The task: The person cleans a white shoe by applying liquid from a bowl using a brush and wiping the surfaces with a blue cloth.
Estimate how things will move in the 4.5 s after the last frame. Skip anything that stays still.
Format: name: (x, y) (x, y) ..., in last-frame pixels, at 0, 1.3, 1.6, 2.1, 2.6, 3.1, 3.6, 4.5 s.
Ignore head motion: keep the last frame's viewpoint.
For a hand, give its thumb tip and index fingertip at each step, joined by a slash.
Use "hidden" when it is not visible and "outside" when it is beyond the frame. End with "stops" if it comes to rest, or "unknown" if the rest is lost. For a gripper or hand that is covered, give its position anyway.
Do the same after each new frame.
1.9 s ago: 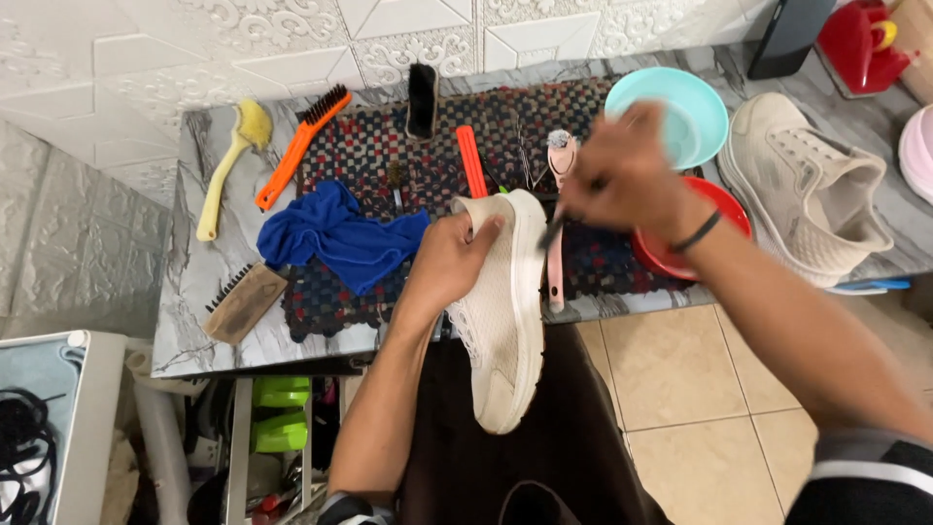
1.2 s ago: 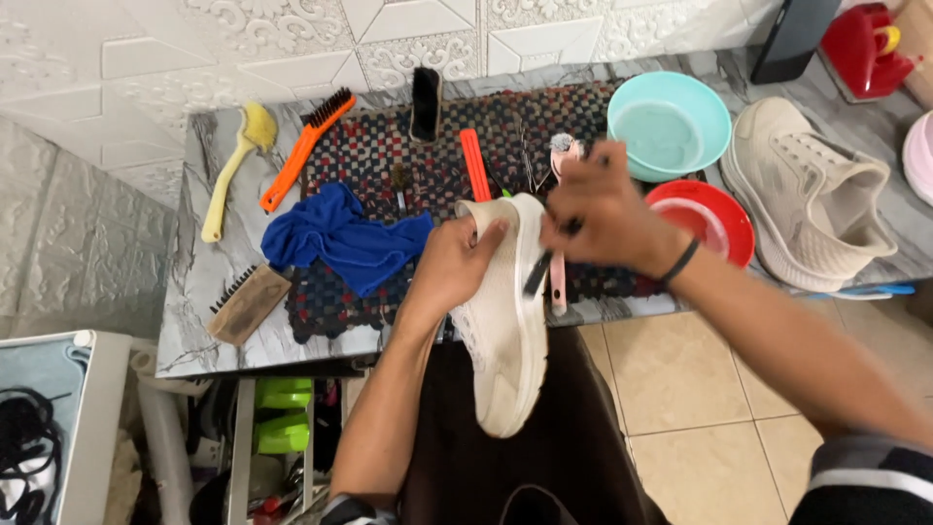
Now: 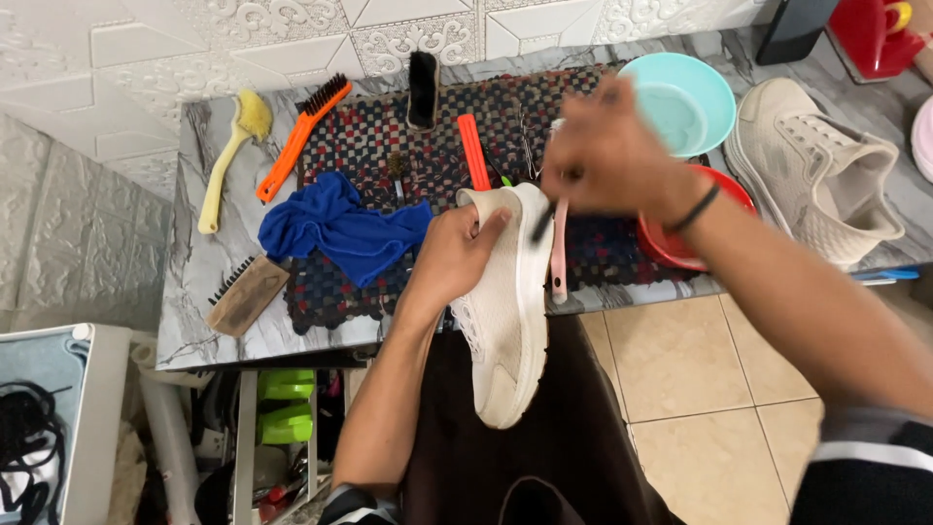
small black curved brush: (560, 197) (536, 243) (545, 244) (560, 236) (567, 221) (568, 212) (567, 228) (711, 100)
left hand: (506, 209)/(466, 244) (505, 211)/(466, 245) (507, 210)/(475, 245) (502, 210)/(489, 248) (500, 210)/(488, 247) (499, 210)/(490, 246) (497, 210)/(493, 249) (496, 209)/(457, 246)
right hand: (553, 165)/(565, 185) (515, 209)/(543, 228) (528, 211)/(550, 230) (535, 217)/(561, 220) (563, 195)/(585, 202) (562, 188)/(588, 188) (558, 199)/(582, 212) (740, 116)/(732, 101)

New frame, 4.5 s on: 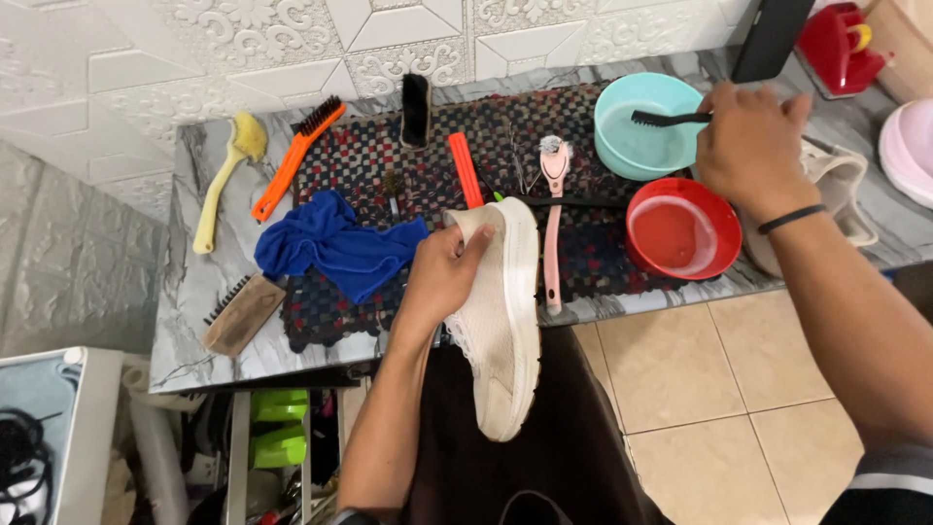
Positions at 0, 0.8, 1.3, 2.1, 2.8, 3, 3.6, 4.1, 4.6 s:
small black curved brush: (691, 118) (714, 231) (579, 258) (561, 246) (547, 207) (544, 201) (547, 200) (534, 232) (530, 244)
left hand: (489, 225)/(452, 262) (492, 226)/(459, 263) (487, 230)/(482, 266) (492, 233)/(483, 267) (498, 228)/(481, 264) (498, 228)/(489, 263) (494, 231)/(484, 267) (493, 231)/(480, 268) (497, 226)/(471, 264)
right hand: (719, 133)/(711, 118) (738, 244)/(724, 230) (568, 222)/(602, 234) (534, 220)/(558, 230) (531, 178)/(544, 196) (529, 173)/(543, 194) (518, 180)/(552, 187) (503, 227)/(522, 222) (509, 219)/(537, 235)

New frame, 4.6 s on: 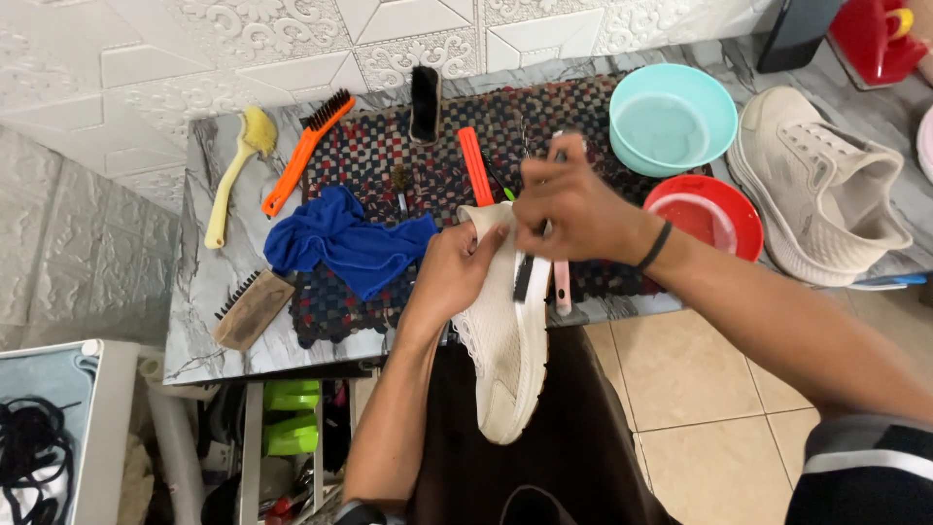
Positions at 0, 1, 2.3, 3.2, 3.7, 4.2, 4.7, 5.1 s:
white sneaker: (506, 321) (512, 318) (515, 322) (402, 342) (283, 375) (285, 367) (314, 371) (324, 392)
blue cloth: (347, 242) (347, 242) (347, 242) (347, 242) (336, 221) (266, 277) (277, 282) (342, 234)
small black curved brush: (534, 251) (550, 178) (566, 205) (525, 188) (526, 167) stops
left hand: (505, 224)/(479, 262) (508, 224)/(492, 261) (509, 225)/(501, 265) (366, 305)/(366, 367) (239, 350)/(258, 412) (255, 344)/(269, 386) (301, 340)/(311, 366) (293, 362)/(322, 381)
right hand: (518, 217)/(546, 233) (549, 145)/(570, 162) (550, 187)/(568, 188) (504, 198)/(499, 169) (379, 256)/(378, 233) (261, 277)/(266, 243) (245, 277)/(247, 244) (376, 147)/(377, 131)

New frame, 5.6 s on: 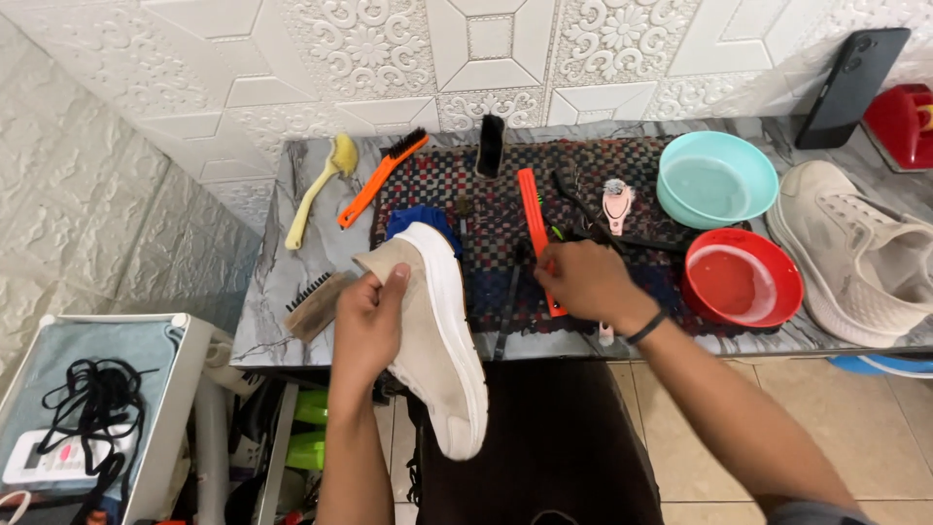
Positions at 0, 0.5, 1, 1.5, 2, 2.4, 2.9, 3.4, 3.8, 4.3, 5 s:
white sneaker: (433, 340) (435, 353) (433, 354) (436, 353) (442, 354) (480, 343) (566, 340) (571, 357) (567, 358) (562, 356) (556, 357)
long black straight brush: (636, 242) (636, 242) (624, 234) (614, 227) (615, 180) (791, 181) (821, 280) (742, 261) (695, 229) (667, 222) (620, 264)
left hand: (392, 277)/(405, 300) (404, 276)/(416, 300) (397, 280)/(410, 303) (402, 279)/(413, 302) (414, 279)/(422, 309) (455, 274)/(460, 297) (570, 260)/(536, 290) (574, 286)/(537, 314) (575, 290)/(547, 322) (566, 284)/(535, 318) (561, 281)/(528, 312)
right hand: (542, 273)/(543, 270) (562, 249)/(568, 224) (597, 208)/(591, 203) (612, 242)/(608, 211) (593, 183)/(593, 170) (768, 180)/(735, 169) (786, 290)/(756, 278) (691, 278)/(690, 280) (642, 265)/(639, 270) (629, 260)/(618, 270) (608, 309)/(596, 310)

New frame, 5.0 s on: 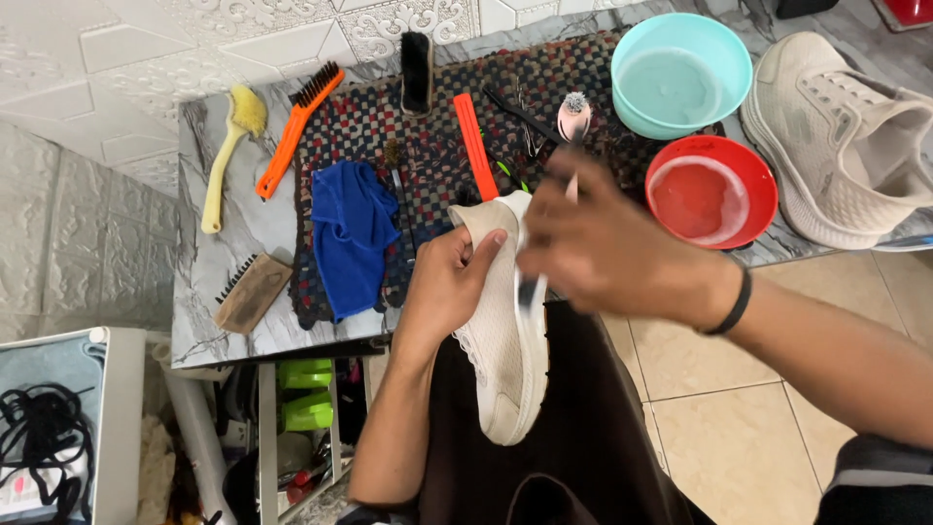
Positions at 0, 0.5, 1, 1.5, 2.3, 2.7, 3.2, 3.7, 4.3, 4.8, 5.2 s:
long black straight brush: (554, 211) (573, 170) (561, 178) (553, 193) (585, 209) (635, 166) (603, 169) (592, 210) (627, 234) (623, 249) (624, 258)
left hand: (501, 233)/(470, 274) (495, 229)/(472, 270) (492, 230)/(472, 269) (493, 230)/(465, 270) (497, 232)/(464, 273) (503, 234)/(471, 276) (501, 232)/(464, 274) (482, 232)/(474, 271) (478, 224)/(482, 257) (472, 232)/(474, 262) (479, 229)/(481, 262)
right hand: (553, 259)/(539, 264) (535, 226)/(529, 226) (542, 234)/(520, 257) (524, 243)/(523, 248) (536, 255)/(546, 256) (596, 206)/(589, 218) (553, 214)/(555, 225) (543, 245)/(550, 252) (564, 251)/(561, 252) (564, 260)/(557, 263) (569, 270)/(572, 273)

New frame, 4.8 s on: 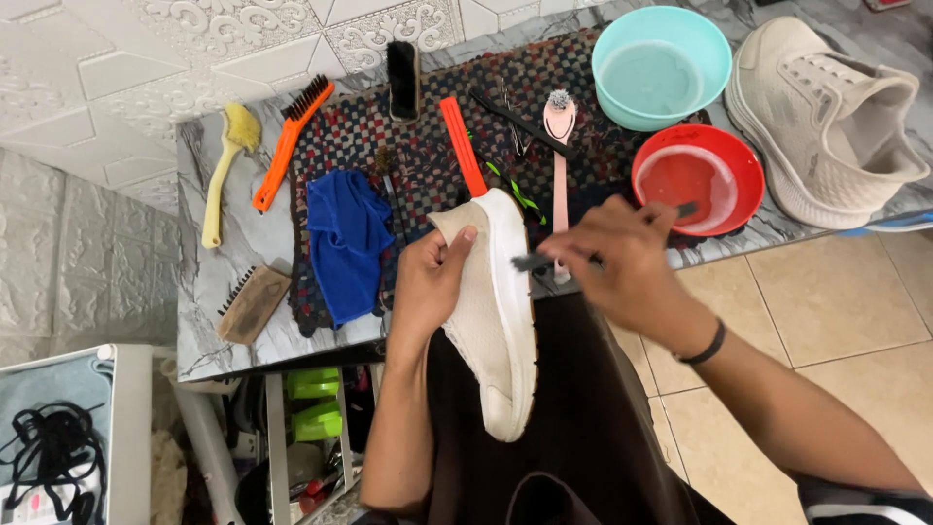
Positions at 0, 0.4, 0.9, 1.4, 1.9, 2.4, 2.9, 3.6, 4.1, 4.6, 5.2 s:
white sneaker: (490, 315) (491, 314) (489, 316) (494, 316) (494, 316) (424, 329) (334, 341) (364, 339) (359, 339) (362, 337) (393, 326)
small black curved brush: (522, 124) (522, 124) (522, 124) (522, 124) (522, 124) (522, 124) (522, 124) (522, 124) (522, 124) (523, 121) (730, 179)
long black straight brush: (604, 238) (607, 246) (621, 249) (603, 264) (598, 279) (569, 199) (475, 173) stops
left hand: (463, 231)/(467, 261) (470, 228)/(473, 261) (469, 225)/(474, 261) (460, 235)/(467, 265) (467, 232)/(470, 265) (376, 261)/(395, 271) (252, 297)/(279, 304) (297, 283)/(314, 294) (293, 273)/(312, 284) (297, 275)/(313, 291) (339, 255)/(363, 257)
right hand: (553, 253)/(546, 257) (559, 263)/(562, 266) (578, 254)/(573, 256) (558, 281)/(548, 281) (546, 288)/(541, 289) (574, 212)/(556, 179) (459, 224)/(464, 219) (533, 174)/(535, 163) (489, 186)/(493, 179) (536, 138)/(532, 120) (765, 196)/(762, 186)

